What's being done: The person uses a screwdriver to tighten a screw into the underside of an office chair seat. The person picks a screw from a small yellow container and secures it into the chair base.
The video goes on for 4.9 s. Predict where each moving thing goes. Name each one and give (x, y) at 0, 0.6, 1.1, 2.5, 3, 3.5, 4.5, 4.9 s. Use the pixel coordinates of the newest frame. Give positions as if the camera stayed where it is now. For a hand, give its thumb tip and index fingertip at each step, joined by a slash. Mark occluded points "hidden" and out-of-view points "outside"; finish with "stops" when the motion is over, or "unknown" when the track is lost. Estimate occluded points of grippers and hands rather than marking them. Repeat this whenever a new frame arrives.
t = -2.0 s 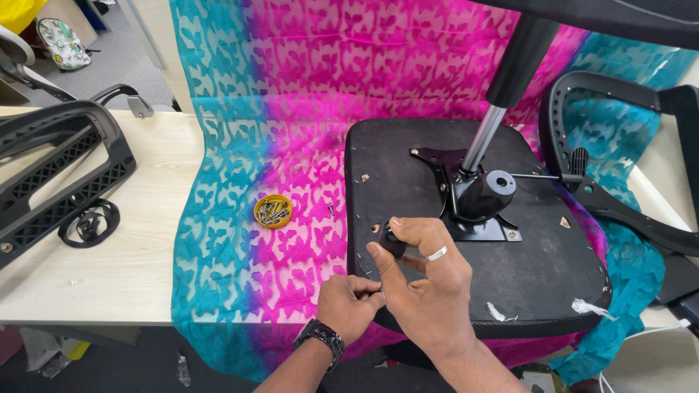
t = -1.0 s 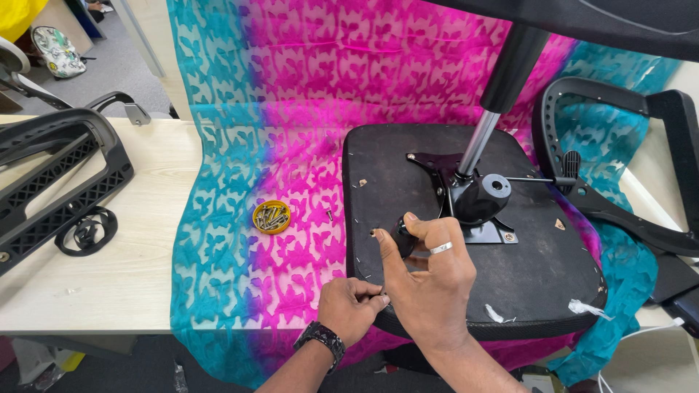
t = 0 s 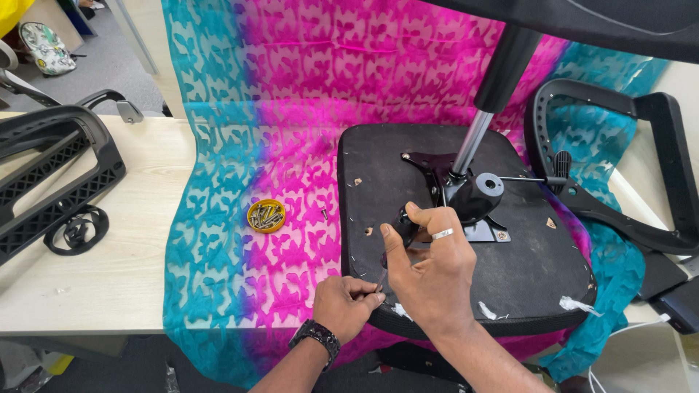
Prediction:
black-handled screwdriver: (398, 240) (456, 242) (443, 274) (407, 273) (389, 254) (384, 258) (383, 259) (391, 261)
left hand: (378, 297)/(375, 291) (377, 296)/(374, 282) (373, 296)/(374, 286) (368, 289)/(372, 303) (347, 260)/(349, 274) (271, 244)/(261, 232) (262, 223)/(255, 224) (274, 218)/(267, 220)
right hand: (387, 230)/(408, 214) (476, 207)/(508, 196) (466, 239)/(491, 230) (436, 244)/(453, 245) (394, 240)/(437, 232) (383, 240)/(425, 229) (383, 239)/(424, 228) (391, 240)/(434, 232)

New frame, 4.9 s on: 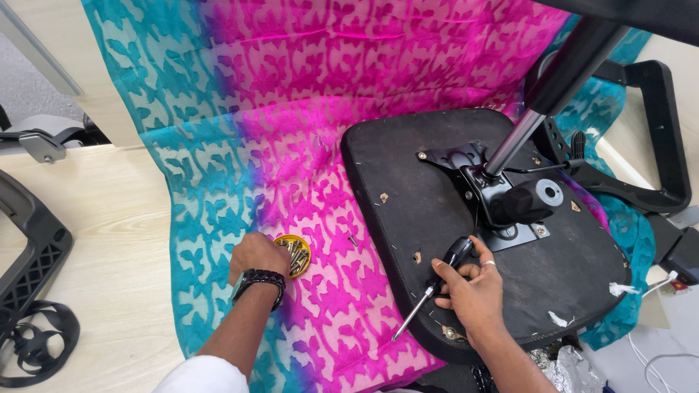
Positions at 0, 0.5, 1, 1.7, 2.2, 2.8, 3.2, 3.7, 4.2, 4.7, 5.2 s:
black-handled screwdriver: (436, 285) (440, 286) (441, 284) (441, 282) (459, 292) (426, 306) (428, 305) (432, 305) (436, 302) (444, 297) (461, 295)
silver screw with washer: hidden hidden hidden (326, 224) (353, 236) (387, 265) (386, 268) (391, 268) (395, 265) (375, 249) (366, 224)
left hand: (279, 249)/(270, 251) (291, 241)/(286, 244) (302, 251)/(287, 235) (323, 229)/(325, 228) (347, 241)/(352, 242) (381, 263)/(384, 261) (379, 265)/(383, 264) (382, 266)/(388, 261) (388, 262)/(396, 261) (372, 250)/(376, 248) (365, 229)/(369, 224)
right hand: (437, 264)/(476, 244) (442, 265)/(480, 246) (444, 263)/(485, 244) (444, 262)/(483, 243) (455, 264)/(471, 245) (386, 276)/(384, 267) (389, 276)/(390, 274) (396, 273)/(392, 269) (398, 271)/(396, 267) (415, 255)/(422, 248) (434, 260)/(436, 249)

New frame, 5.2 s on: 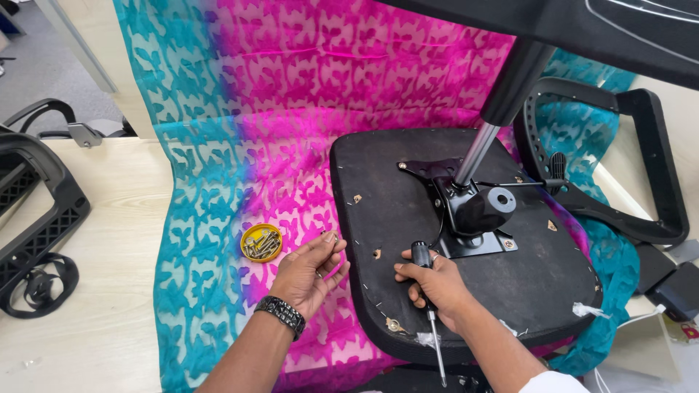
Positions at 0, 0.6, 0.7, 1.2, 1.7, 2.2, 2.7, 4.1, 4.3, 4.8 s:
black-handled screwdriver: (428, 302) (430, 281) (431, 285) (442, 284) (445, 284) (442, 285) (442, 284) (389, 138) (379, 134) (368, 132)
silver screw with washer: (333, 235) (372, 218) (370, 212) (357, 192) (356, 191) (358, 187) stops
left hand: (331, 240)/(337, 234) (364, 222)/(370, 216) (363, 215)/(367, 209) (353, 191)/(357, 189) (356, 190)/(358, 190) (357, 185)/(359, 190) (362, 193)/(360, 190) stops
right hand: (400, 268)/(405, 258) (402, 248)/(405, 242) (404, 252)/(406, 247) (411, 251)/(411, 253) (412, 250)/(412, 253) (409, 251)/(410, 252) (409, 246)/(409, 248) (387, 134)/(418, 107) (377, 133)/(403, 98) (365, 134)/(369, 112)

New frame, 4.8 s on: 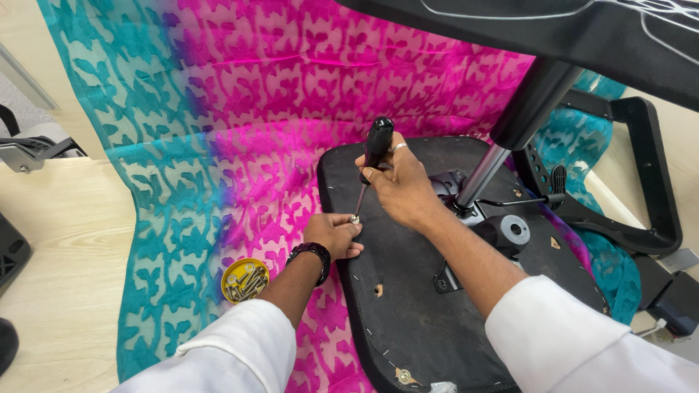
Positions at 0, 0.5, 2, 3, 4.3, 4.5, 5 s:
right hand: (365, 169)/(371, 143) (363, 169)/(367, 154) (353, 163)/(374, 110) (357, 158)/(377, 116) (365, 158)/(374, 113) (355, 166)/(367, 125) (347, 170)/(364, 123)

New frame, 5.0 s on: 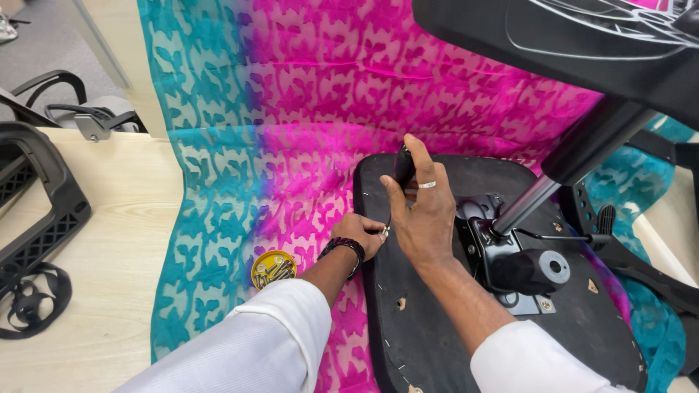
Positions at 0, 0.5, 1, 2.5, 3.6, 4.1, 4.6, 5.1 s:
black-handled screwdriver: (399, 182) (401, 175) (402, 176) (408, 185) (408, 178) (404, 184) (410, 185) (414, 186)
right hand: (387, 180)/(412, 137) (393, 169)/(415, 127) (392, 173)/(413, 130) (395, 186)/(429, 140) (400, 181)/(429, 132) (391, 186)/(423, 141) (397, 182)/(433, 141) (406, 183)/(432, 143)

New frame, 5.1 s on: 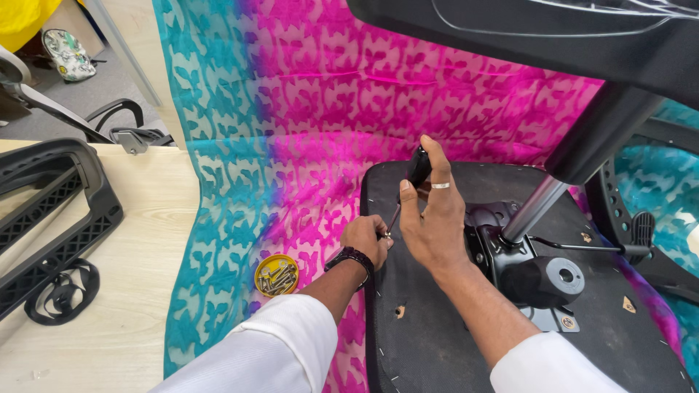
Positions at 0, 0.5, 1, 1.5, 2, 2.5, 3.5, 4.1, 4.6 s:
right hand: (404, 182)/(425, 138) (402, 176)/(423, 136) (393, 180)/(417, 139) (398, 170)/(419, 134) (399, 178)/(418, 140) (396, 183)/(414, 135) (385, 184)/(406, 139) (405, 170)/(425, 134) (400, 173)/(421, 133)

